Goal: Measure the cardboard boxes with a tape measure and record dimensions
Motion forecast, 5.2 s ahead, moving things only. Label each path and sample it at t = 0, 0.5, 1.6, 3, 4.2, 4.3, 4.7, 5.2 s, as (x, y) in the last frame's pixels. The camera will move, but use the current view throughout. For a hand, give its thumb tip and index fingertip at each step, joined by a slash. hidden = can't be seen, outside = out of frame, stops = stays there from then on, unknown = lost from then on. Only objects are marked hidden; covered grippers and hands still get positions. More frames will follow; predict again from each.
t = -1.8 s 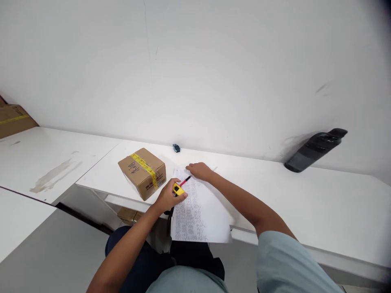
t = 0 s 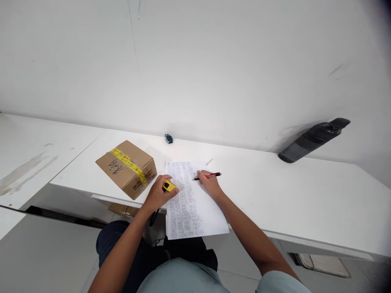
small cardboard box with yellow tape: (126, 168) (126, 168) (126, 168) (124, 181) (112, 185) (112, 185) (114, 182) (125, 176)
yellow tape measure: (169, 186) (169, 187) (173, 195) (149, 151) (164, 186) (166, 197) (180, 186) (131, 193)
red and black pen: (208, 176) (210, 175) (209, 186) (179, 179) stops
left hand: (177, 189)/(172, 179) (177, 189)/(172, 178) (182, 200)/(172, 184) (114, 181)/(118, 188) (137, 166)/(137, 168) (152, 176)/(155, 172) (98, 185)/(91, 169) (109, 201)/(124, 203)
right hand: (198, 171)/(199, 181) (199, 171)/(199, 180) (197, 179)/(199, 187) (142, 150)/(148, 143) (156, 193)/(160, 179) (160, 202)/(164, 185) (176, 190)/(180, 179) (129, 208)/(127, 186)

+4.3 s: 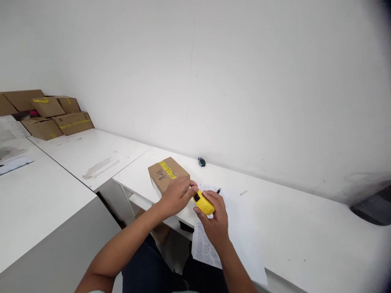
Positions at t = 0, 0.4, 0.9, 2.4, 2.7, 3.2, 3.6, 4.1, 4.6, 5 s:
small cardboard box with yellow tape: (168, 177) (161, 182) (168, 181) stops
yellow tape measure: (203, 203) (215, 199) (179, 190) (189, 220) (200, 201) stops
red and black pen: (218, 192) (218, 192) (218, 192) (218, 192) (212, 192) (236, 193) (237, 191) (238, 190) stops
left hand: (194, 182)/(196, 180) (151, 181)/(147, 169) (164, 190)/(170, 198) (202, 222)/(196, 212) (206, 201)/(201, 191) stops
right hand: (197, 205)/(202, 192) (211, 201)/(215, 194) (179, 197)/(177, 183) (206, 240)/(199, 212) (219, 186)/(215, 182) (223, 185)/(222, 194) (222, 189)/(231, 196) stops

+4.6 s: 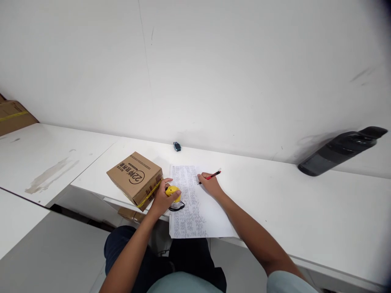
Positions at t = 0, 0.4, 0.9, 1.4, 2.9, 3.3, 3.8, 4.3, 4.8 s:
small cardboard box with yellow tape: (135, 180) (135, 180) (135, 180) (135, 180) (135, 180) (141, 187) (135, 190) (132, 191) (139, 184)
yellow tape measure: (173, 192) (173, 192) (173, 193) (182, 205) (164, 180) (157, 192) (163, 195) (185, 201) (142, 227)
red and black pen: (210, 177) (210, 177) (211, 177) (192, 180) stops
left hand: (179, 191)/(173, 181) (179, 191)/(173, 182) (179, 191)/(173, 182) (191, 210)/(181, 193) (105, 180)/(108, 192) (130, 161)/(127, 170) (141, 170)/(144, 164) (107, 207)/(109, 186) (121, 220)/(120, 236)
right hand: (198, 175)/(205, 183) (199, 175)/(207, 182) (200, 175)/(208, 182) (197, 177)/(196, 169) (163, 177)/(169, 176) (146, 196)/(153, 187) (159, 203)/(161, 183) (182, 206)/(187, 194) (139, 242)/(137, 216)

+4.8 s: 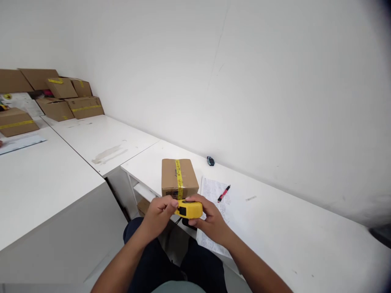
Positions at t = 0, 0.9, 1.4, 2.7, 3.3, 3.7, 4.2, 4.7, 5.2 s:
yellow tape measure: (189, 209) (212, 189) (203, 223) (213, 200) (214, 201) (214, 201) (214, 201) (214, 209) (195, 219)
red and black pen: (224, 193) (224, 193) (224, 193) (249, 200) (249, 200) (250, 199) (251, 200) (227, 192) (220, 189)
left hand: (175, 197)/(168, 210) (166, 177)/(160, 188) (198, 211)/(205, 212) (217, 203)/(212, 191) (218, 204)/(215, 196) (218, 205)/(215, 196) (217, 205)/(215, 197) (218, 211)/(213, 201) (185, 203)/(186, 212)
right hand: (187, 219)/(186, 199) (210, 198)/(213, 184) (209, 229)/(202, 214) (231, 193)/(235, 202) (232, 194)/(236, 203) (233, 194)/(240, 204) (233, 194)/(238, 203) (234, 202)/(231, 187) (191, 238)/(191, 208)

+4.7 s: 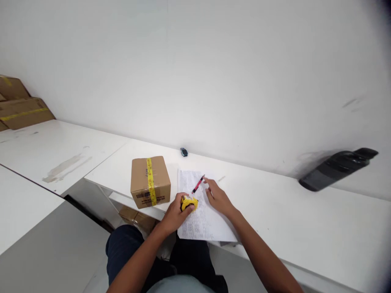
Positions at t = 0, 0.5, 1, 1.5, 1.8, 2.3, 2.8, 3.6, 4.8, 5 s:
yellow tape measure: (189, 203) (167, 222) (196, 167) (181, 174) (168, 199) (160, 193) (205, 183) (169, 192) (180, 163) (181, 163)
red and black pen: (198, 184) (182, 189) stops
left hand: (193, 205)/(188, 196) (155, 208)/(159, 216) (102, 186)/(97, 198) (130, 171)/(126, 182) (150, 147)/(147, 155) (152, 157)/(148, 163) (128, 177)/(131, 173) (166, 202)/(168, 215) (144, 181)/(139, 197) (143, 181)/(140, 197)
right hand: (207, 191)/(203, 178) (166, 243)/(163, 211) (197, 167)/(196, 168) (180, 176)/(182, 178) (157, 209)/(169, 193) (152, 199)/(159, 190) (199, 185)/(200, 186) (166, 201)/(166, 180) (174, 167)/(182, 158) (173, 168)/(182, 158)

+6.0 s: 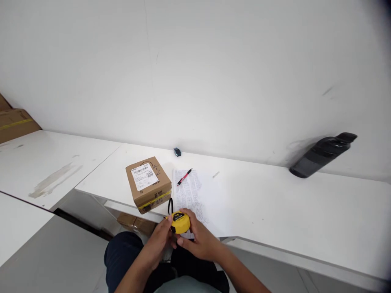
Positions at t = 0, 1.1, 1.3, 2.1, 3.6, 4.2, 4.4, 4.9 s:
yellow tape measure: (180, 222) (182, 200) stops
red and black pen: (185, 177) (216, 182) (213, 182) (214, 182) (213, 183) (213, 182) (214, 182) (216, 185)
left hand: (171, 215)/(179, 223) (181, 203)/(179, 197) (181, 204)/(179, 197) (180, 204)/(178, 198) (180, 204)/(178, 197) (180, 204)/(178, 198) (180, 203)/(178, 197) (177, 204)/(173, 198)
right hand: (181, 242)/(180, 211) (204, 177)/(204, 188) (202, 180)/(206, 189) (203, 181)/(207, 190) (201, 183)/(205, 191) (202, 182)/(206, 191) stops

